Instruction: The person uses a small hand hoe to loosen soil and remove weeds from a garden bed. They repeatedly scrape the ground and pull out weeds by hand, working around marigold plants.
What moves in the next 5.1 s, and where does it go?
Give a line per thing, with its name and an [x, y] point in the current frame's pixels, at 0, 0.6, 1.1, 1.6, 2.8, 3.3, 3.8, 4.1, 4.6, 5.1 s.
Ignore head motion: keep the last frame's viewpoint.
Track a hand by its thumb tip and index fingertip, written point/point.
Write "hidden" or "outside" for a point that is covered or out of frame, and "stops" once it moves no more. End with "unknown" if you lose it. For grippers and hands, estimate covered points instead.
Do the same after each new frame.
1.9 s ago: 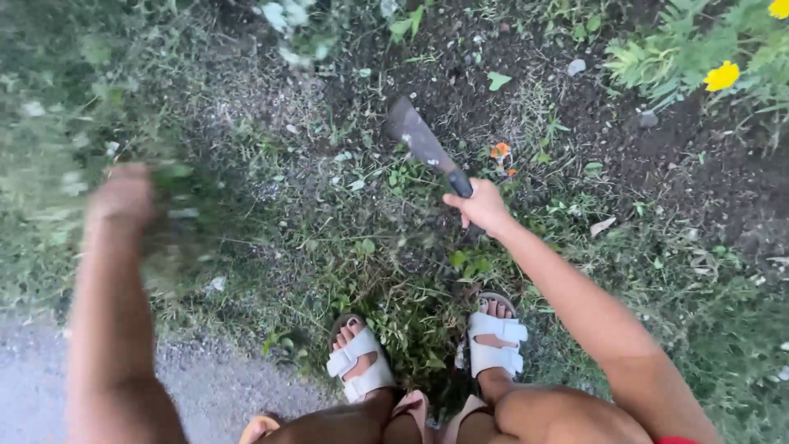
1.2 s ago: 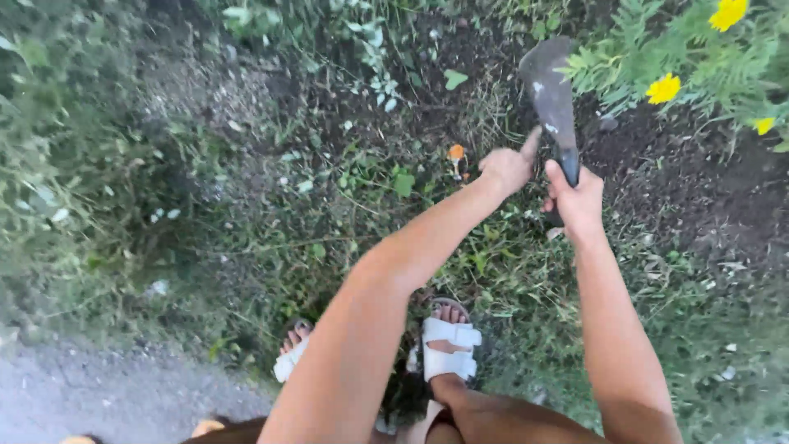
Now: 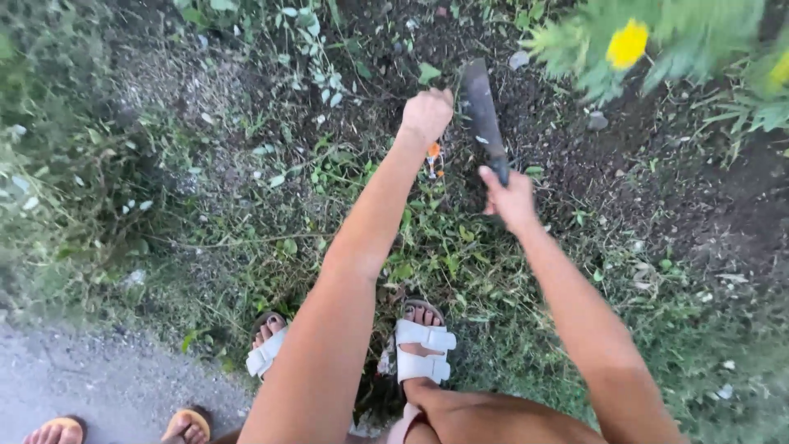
broad-bladed machete with black handle: [489, 133] [485, 130] [414, 185] [430, 104] outside outside outside outside outside outside
small tuft of thin grass: [454, 96] [376, 109] [331, 106] hidden hidden hidden hidden hidden hidden hidden
left hand: [441, 105]/[442, 108] [368, 121]/[371, 123] [358, 145]/[348, 154] [339, 72]/[271, 54] outside outside outside outside outside outside
right hand: [485, 168]/[489, 191] [470, 171]/[464, 183] [426, 222]/[439, 229] [428, 143]/[431, 158] [359, 4]/[338, 1] outside/[297, 3] outside outside outside outside

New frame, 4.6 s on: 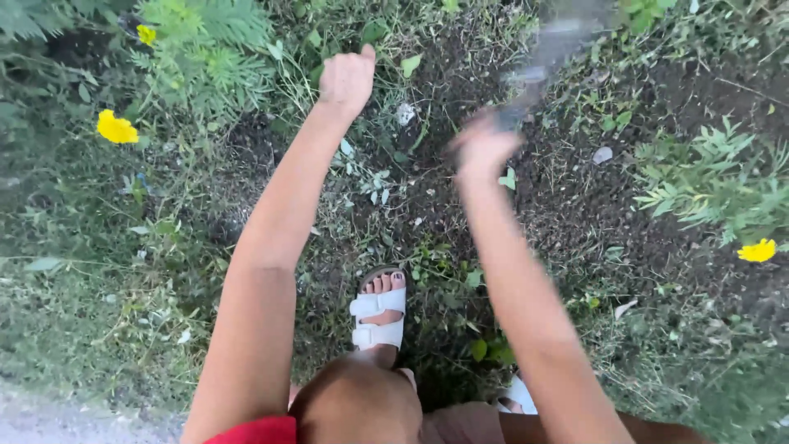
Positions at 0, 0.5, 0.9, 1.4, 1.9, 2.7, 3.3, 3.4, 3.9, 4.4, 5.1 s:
broad-bladed machete with black handle: [533, 84] [454, 75] [566, 58] [532, 97] [524, 74] [463, 109] [397, 45] [374, 49] [365, 102] [363, 193] [442, 112]
bunch of weeds with pale leaves: [339, 49] [340, 42] [334, 50] [332, 51] [321, 31] [330, 48] [313, 65] [298, 77] [279, 149] [281, 155] [277, 184]
left hand: [356, 69]/[359, 63] [354, 71]/[357, 59] [353, 76]/[357, 66] [348, 79]/[356, 58] [318, 55]/[318, 56] [420, 36]/outside [338, 55]/[341, 47] [322, 69]/[325, 54] [339, 190]/[328, 128] [300, 151]/[301, 128] [291, 166]/[292, 171]
right hand: [493, 133]/[485, 117] [460, 117]/[461, 103] [498, 92]/[503, 95] [461, 128]/[464, 127] [447, 107]/[449, 102] [448, 158]/[454, 156] [390, 78]/[390, 113] [385, 92]/[391, 98] [370, 133]/[376, 153] [360, 225]/[372, 236] [399, 159]/[404, 168]

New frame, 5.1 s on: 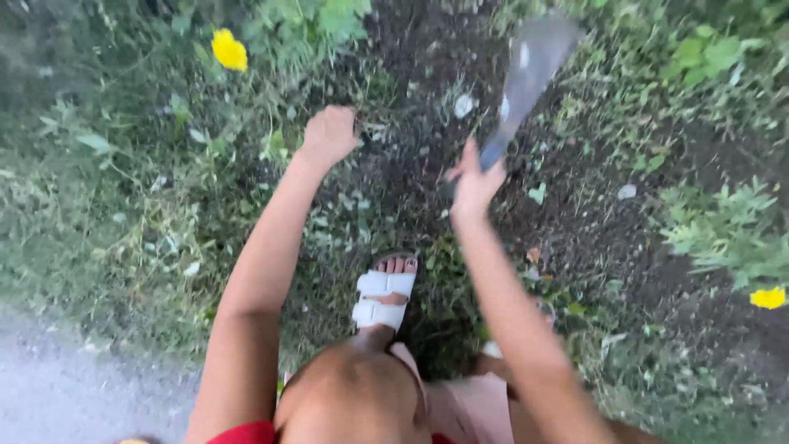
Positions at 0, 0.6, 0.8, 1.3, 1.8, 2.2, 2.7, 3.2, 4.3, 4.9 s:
broad-bladed machete with black handle: [515, 109] [408, 144] [503, 78] [677, 112] [685, 102] [624, 105] [614, 108] [618, 107] [735, 51] [587, 90]
bunch of weeds with pale leaves: [323, 142] [347, 117] [359, 118] [442, 112] [399, 106] stops
tuft of green grass: hidden hidden hidden hidden [593, 29] [576, 27] [556, 29] [575, 17] [530, 18] [531, 10]
left hand: [348, 126]/[345, 131] [357, 84]/[352, 86] [397, 45]/[399, 44] [538, 129]/[537, 71] [573, 67]/[614, 39] [555, 59]/[567, 49] [539, 62]/[550, 52] [557, 13]/[572, 5] [521, 42]/[531, 32] [518, 39]/[525, 31]
right hand: [460, 143]/[463, 153] [415, 177]/[415, 173] [507, 137]/[510, 134] [648, 143]/[647, 151] [672, 130]/[645, 141] [616, 135]/[603, 148] [602, 139]/[595, 157] [605, 133]/[597, 150] [704, 67]/[666, 74] [596, 112]/[585, 120]

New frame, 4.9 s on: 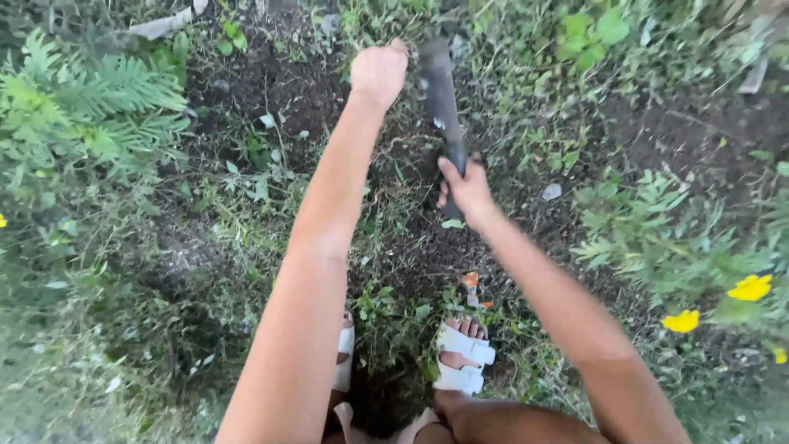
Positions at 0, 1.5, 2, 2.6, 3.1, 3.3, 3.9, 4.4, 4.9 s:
broad-bladed machete with black handle: [449, 123] [467, 70] [522, 118] [566, 79] [510, 86] [471, 118] [421, 160] [412, 154] [418, 99]
tuft of green grass: [385, 37] [364, 55] [398, 38] hidden hidden hidden hidden hidden hidden
bunch of small-leaved weeds: hidden hidden hidden [367, 36] [373, 65] [373, 61] [363, 84] [356, 74] [345, 43]
left hand: [384, 68]/[390, 58] [382, 75]/[373, 83] [413, 66]/[441, 35] [373, 62]/[385, 38] [381, 89]/[383, 73] [374, 104]/[372, 83] [350, 125]/[355, 129] [339, 110]/[340, 120] [309, 64]/[311, 16]
right hand: [463, 146]/[458, 153] [447, 112]/[437, 122] [493, 154]/[490, 162] [535, 108]/[524, 119] [486, 109]/[486, 129] [451, 155]/[449, 166] [425, 195]/[423, 197] [414, 191]/[417, 189] [425, 141]/[424, 142]

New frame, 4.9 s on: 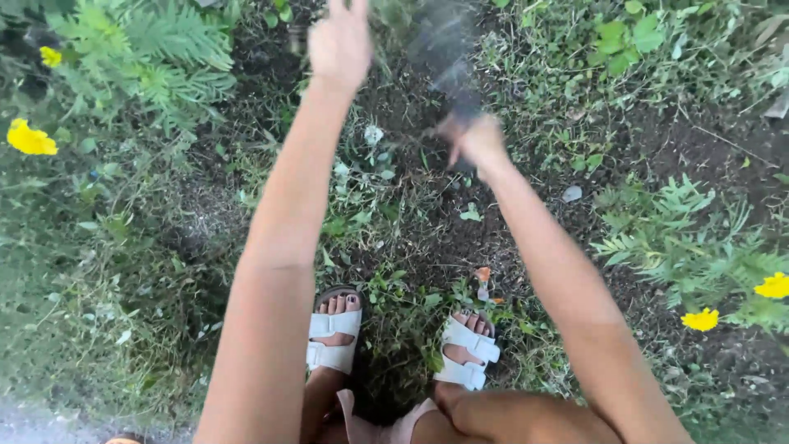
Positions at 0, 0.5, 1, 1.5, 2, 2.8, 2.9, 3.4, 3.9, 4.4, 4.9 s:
broad-bladed machete with black handle: [454, 80] [514, 75] [452, 58] [430, 111] [406, 146] [518, 58] [512, 58] [494, 83] [513, 89] [519, 19] [488, 26]
bunch of small-leaved weeds: [388, 22] [424, 11] [365, 16] [326, 64] [349, 84] [247, 134] [274, 100] hidden hidden hidden hidden
left hand: [351, 38]/outside [394, 42]/[399, 15] [371, 49]/[366, 24] [342, 77]/[341, 75] [371, 111]/[361, 117] [277, 150]/[262, 139] [299, 130]/[291, 119] [469, 34]/[496, 12] outside outside [429, 4]/outside
right hand: [456, 122]/[455, 124] [536, 102]/[517, 117] [461, 96]/[456, 104] [442, 141]/[439, 151] [410, 179]/[417, 187] [525, 89]/[526, 90] [524, 87]/[523, 84] [501, 123]/[518, 94] [539, 133]/[544, 126] [532, 39]/[519, 53] [501, 48]/[483, 66]

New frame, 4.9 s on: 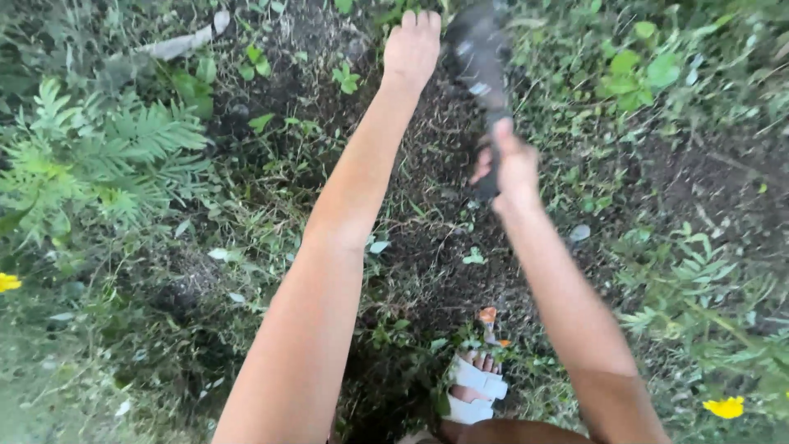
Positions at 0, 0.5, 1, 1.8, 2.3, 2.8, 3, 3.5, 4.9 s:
broad-bladed machete with black handle: [491, 96] [490, 76] [475, 111] [522, 39] [419, 94] [403, 97] [485, 109] [510, 224] [769, 250]
broad-leaved green weed: [407, 12] [413, 15] [419, 18] [339, 14] [345, 17] [344, 38] [332, 86] [483, 236] hidden
left hand: [422, 41]/[428, 19] [346, 27]/[352, 34] [431, 65]/[435, 12] [384, 23]/[391, 16] [362, 29]/[358, 38] [346, 80]/[343, 85] [339, 120]/[338, 125] [479, 250]/[467, 247] [540, 129]/[553, 116]
right hand: [506, 119]/[486, 138] [496, 105]/[475, 126] [481, 139]/[466, 158] [511, 62]/[485, 75] [439, 99]/[430, 122] [411, 115]/[414, 145] [469, 135]/[457, 166] [531, 255]/[507, 271] [743, 263]/[704, 256]

